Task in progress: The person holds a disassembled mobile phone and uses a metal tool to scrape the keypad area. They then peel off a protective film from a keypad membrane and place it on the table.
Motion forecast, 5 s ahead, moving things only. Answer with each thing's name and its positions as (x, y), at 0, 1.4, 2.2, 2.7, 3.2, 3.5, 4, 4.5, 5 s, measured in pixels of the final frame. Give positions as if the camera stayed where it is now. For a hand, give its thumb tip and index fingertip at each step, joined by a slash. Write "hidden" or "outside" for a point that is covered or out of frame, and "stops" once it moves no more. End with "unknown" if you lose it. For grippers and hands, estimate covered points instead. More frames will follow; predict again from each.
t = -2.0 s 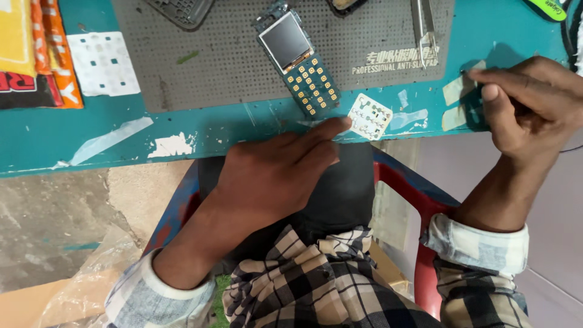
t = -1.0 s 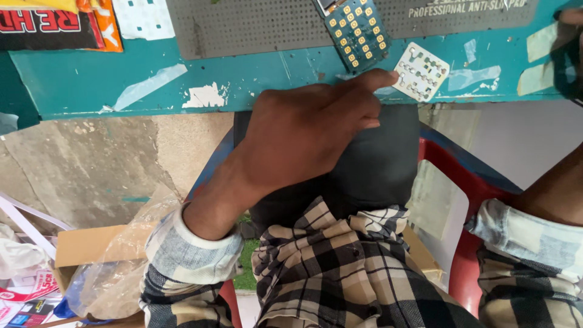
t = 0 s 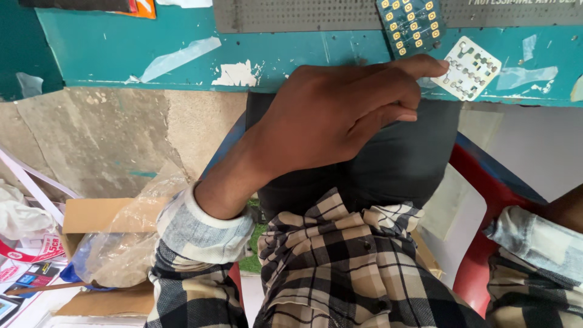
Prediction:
left hand: (402, 109)/(391, 110) (383, 113)/(379, 107) (387, 110)/(386, 103) (381, 101)/(383, 91) (392, 118)/(389, 108) (400, 124)/(394, 113) (406, 127)/(399, 114) (399, 122)/(404, 110) (402, 119)/(408, 110)
right hand: (537, 56)/(530, 47) (571, 36)/(559, 34) (571, 36)/(556, 38) outside (572, 73)/(540, 60) (486, 96)/(479, 76) (486, 96)/(476, 76) (490, 92)/(483, 71) (503, 78)/(503, 57)

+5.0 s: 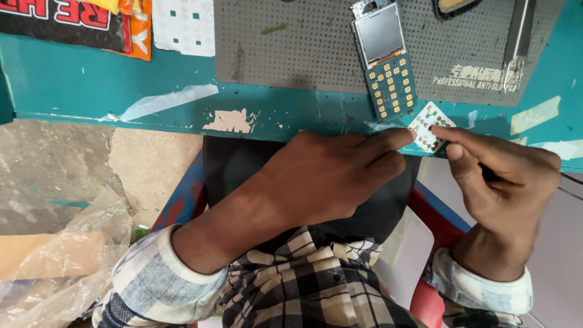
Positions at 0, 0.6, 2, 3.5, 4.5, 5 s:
left hand: (376, 169)/(381, 162) (375, 169)/(381, 164) (376, 163)/(389, 155) stops
right hand: (450, 140)/(449, 123) (446, 141)/(441, 127) (450, 137)/(446, 123) (457, 128)/(446, 125) (447, 130)/(438, 126) (453, 133)/(444, 128)

